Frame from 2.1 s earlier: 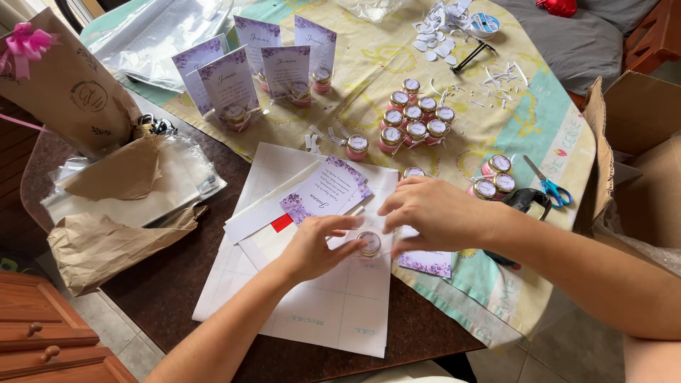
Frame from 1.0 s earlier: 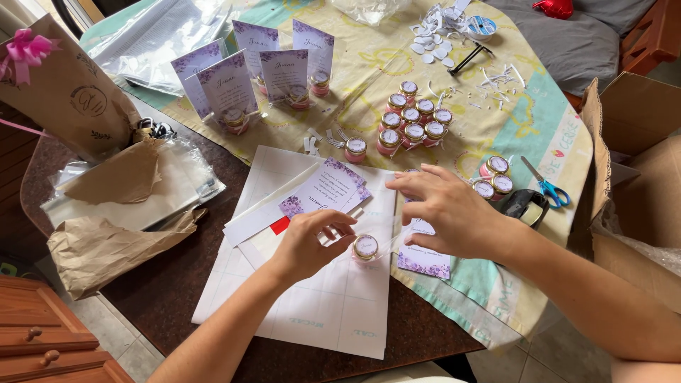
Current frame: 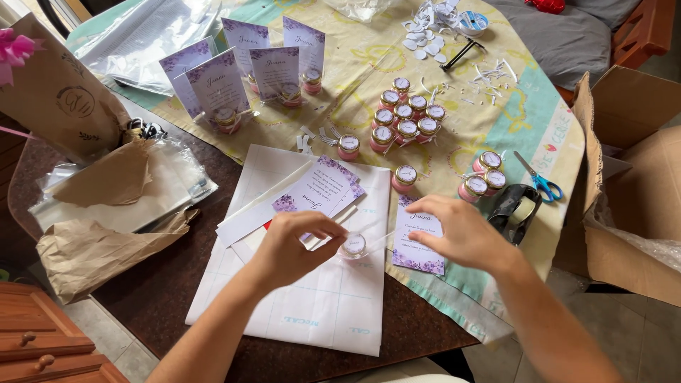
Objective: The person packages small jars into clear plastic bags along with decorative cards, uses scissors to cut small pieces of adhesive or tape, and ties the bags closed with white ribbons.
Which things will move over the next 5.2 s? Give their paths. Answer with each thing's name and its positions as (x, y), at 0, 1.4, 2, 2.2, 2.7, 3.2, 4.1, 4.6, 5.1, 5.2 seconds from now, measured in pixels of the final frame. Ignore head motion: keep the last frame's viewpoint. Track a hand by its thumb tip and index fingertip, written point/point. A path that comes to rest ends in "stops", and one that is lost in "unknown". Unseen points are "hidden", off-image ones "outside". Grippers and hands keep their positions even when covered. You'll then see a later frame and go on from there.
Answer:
small pink jar with gold lid and white ribbon: (353, 247) (353, 247) (354, 245) (351, 246) (333, 235) (328, 224) (314, 227) (325, 234) (332, 240) (337, 238)
clear plastic bag: (364, 236) (360, 232) (361, 236) (355, 235) (335, 226) (326, 218) (320, 220) (332, 225) (331, 230) (335, 226)
left hand: (342, 243)/(346, 237) (338, 235)/(345, 230) (351, 259)/(349, 229) (339, 227)/(346, 229) (305, 197)/(318, 205) (293, 190)/(307, 196) (309, 199)/(317, 201) (317, 212)/(324, 212) (329, 216)/(332, 219) (332, 213)/(329, 194)
right hand: (413, 236)/(406, 214) (383, 230)/(380, 228) (384, 259)/(381, 228) (372, 229)/(374, 237) (365, 198)/(352, 201) (343, 230)/(333, 233) (376, 203)/(377, 197) (354, 219)/(359, 209) (340, 233)/(335, 235) (351, 219)/(346, 228)

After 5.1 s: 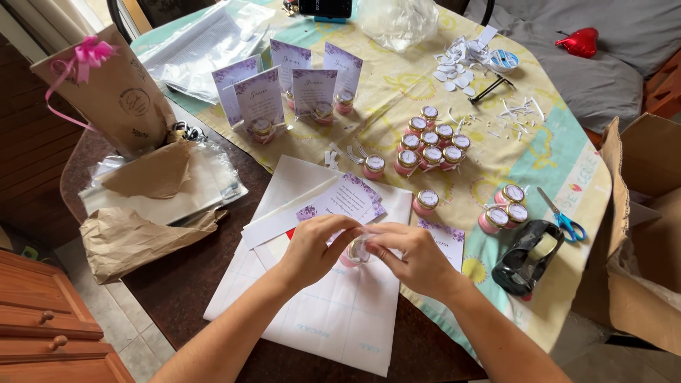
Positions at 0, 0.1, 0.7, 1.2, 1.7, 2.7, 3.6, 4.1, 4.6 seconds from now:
small pink jar with gold lid and white ribbon: (355, 252) (360, 251) (370, 222) (363, 229) (388, 241) (342, 288) (348, 292) stops
clear plastic bag: (358, 242) (362, 238) (389, 211) (368, 221) (293, 179) (321, 168) (340, 196) (365, 188) (369, 133)
left hand: (357, 228)/(359, 232) (360, 226)/(358, 208) (375, 241)/(372, 215) (358, 216)/(358, 221) (257, 170)/(259, 160) (305, 197)/(296, 180) (316, 186)/(314, 178) (343, 205)/(347, 200) (270, 200)/(266, 176)
right hand: (366, 245)/(360, 247) (377, 234)/(371, 242) (420, 205)/(402, 205) (392, 217)/(364, 217) (393, 224)/(371, 217) (338, 334)/(324, 300) (363, 217)/(365, 197) (394, 184)/(397, 179) (362, 154)/(366, 153)

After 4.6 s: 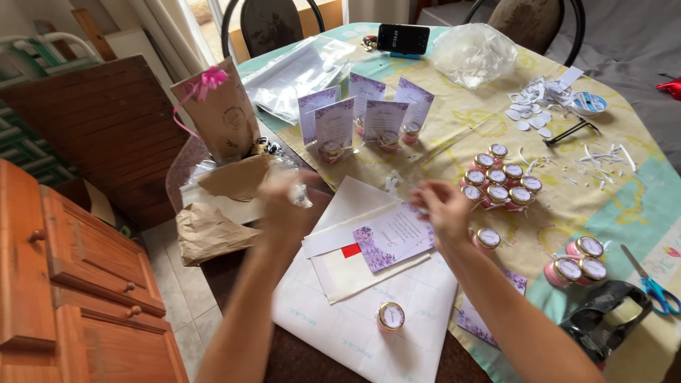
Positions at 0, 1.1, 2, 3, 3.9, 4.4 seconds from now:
clear plastic bag: (431, 165) (443, 153) stops
clear plastic bag: hidden (263, 191) (269, 199) (427, 185) (407, 198) (418, 192)
left hand: (328, 215)/(328, 193) (259, 225)/(237, 180) (262, 227)/(239, 189) (418, 158)/(413, 155) (417, 172)/(409, 156) (417, 172)/(412, 158)
right hand: (421, 184)/(425, 184) (292, 177)/(288, 171) (279, 190)/(290, 187) (457, 182)/(463, 160) (615, 373)/(609, 371) (647, 303)/outside

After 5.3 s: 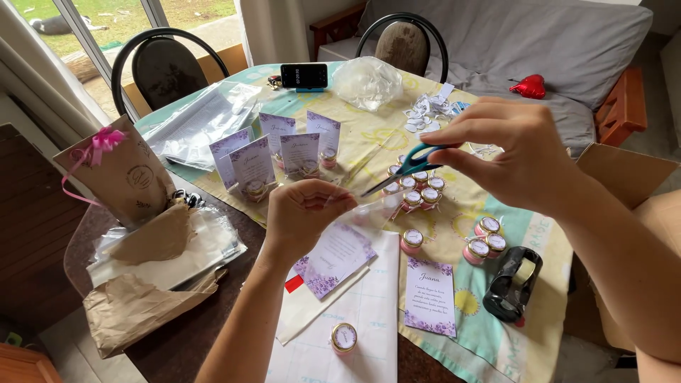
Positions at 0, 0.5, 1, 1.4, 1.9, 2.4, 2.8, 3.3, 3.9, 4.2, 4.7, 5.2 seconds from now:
clear plastic bag: (356, 226) (358, 226) (366, 229) (368, 229) (368, 232) (373, 240) (372, 235) (385, 243) (362, 245) (358, 226) (353, 221) (353, 233)
blue-handled scissors: (406, 167) (363, 207) (364, 218) (366, 217) (381, 220) (360, 228) (389, 224) (392, 245) (435, 179) (545, 215) (522, 222) (522, 222)
left hand: (353, 205)/(347, 196) (355, 201)/(353, 192) (377, 225)/(363, 185) (355, 206)/(366, 201) (370, 231)/(373, 207) (386, 235)/(376, 194) (354, 220)/(357, 214) (381, 235)/(390, 229) (343, 247)/(352, 245) (332, 235)/(337, 235) (326, 224)/(332, 227) (331, 230)/(329, 234)
right hand: (429, 160)/(425, 140) (374, 199)/(380, 185) (380, 209)/(377, 207) (380, 201)/(380, 197) (395, 206)/(389, 200) (376, 220)/(363, 209) (399, 213)/(387, 204) (389, 231)/(391, 225) (456, 179)/(460, 163) (553, 217)/(564, 218) (346, 350)/(354, 310) (359, 333)/(344, 320)

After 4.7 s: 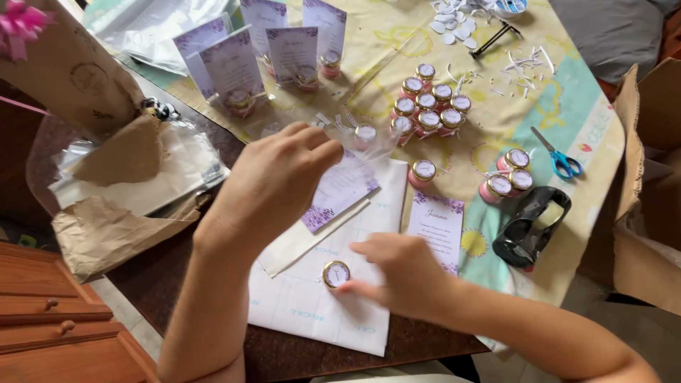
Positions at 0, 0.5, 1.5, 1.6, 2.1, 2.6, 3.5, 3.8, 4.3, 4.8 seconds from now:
small pink jar with gold lid and white ribbon: (336, 276) (336, 276) (339, 282) (339, 284) (338, 282) (341, 283) (559, 263) (568, 264) (569, 255) (447, 302)
clear plastic bag: (356, 154) (359, 170) (368, 177) (368, 176) (307, 160) (294, 166) stops
left hand: (321, 157)/(329, 162) (327, 166)/(324, 171) (325, 170)/(332, 176) (325, 172)/(331, 177) (292, 140)/(302, 148) (334, 306)/(363, 265) (557, 286)/(540, 246) (558, 283)/(550, 252) (567, 282)/(576, 239) (419, 304)/(448, 261)
right hand: (340, 293)/(352, 252) (355, 279)/(339, 265) (345, 288)/(327, 271) (342, 289)/(328, 275) (414, 301)/(408, 262) (570, 311)/(569, 310) (595, 306)/(602, 294) (594, 285)/(580, 289) (632, 317)/(631, 302) (462, 320)/(439, 260)

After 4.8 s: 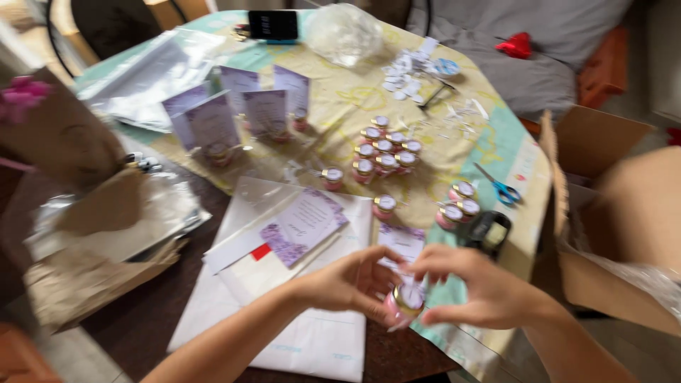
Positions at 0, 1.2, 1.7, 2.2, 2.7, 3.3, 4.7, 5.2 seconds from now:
small pink jar with gold lid and white ribbon: (403, 303) (347, 281) (327, 260) (330, 261) (337, 270) (341, 282) stops
clear plastic bag: (266, 204) (266, 204) (266, 204) (266, 204) (266, 204) (266, 204) (279, 210) (291, 200)
left hand: (385, 315)/(407, 274) (344, 294)/(344, 277) (317, 275)/(321, 259) (318, 276)/(318, 263) (323, 282)/(321, 271) (298, 253)/(297, 243) (291, 266)/(291, 260) (291, 229)/(256, 192)
right hand: (421, 323)/(398, 273) (364, 280)/(340, 265) (356, 289)/(344, 261) (350, 301)/(349, 262) (373, 264)/(354, 255) (339, 296)/(337, 266) (324, 198)/(330, 191) (321, 201)/(323, 194)

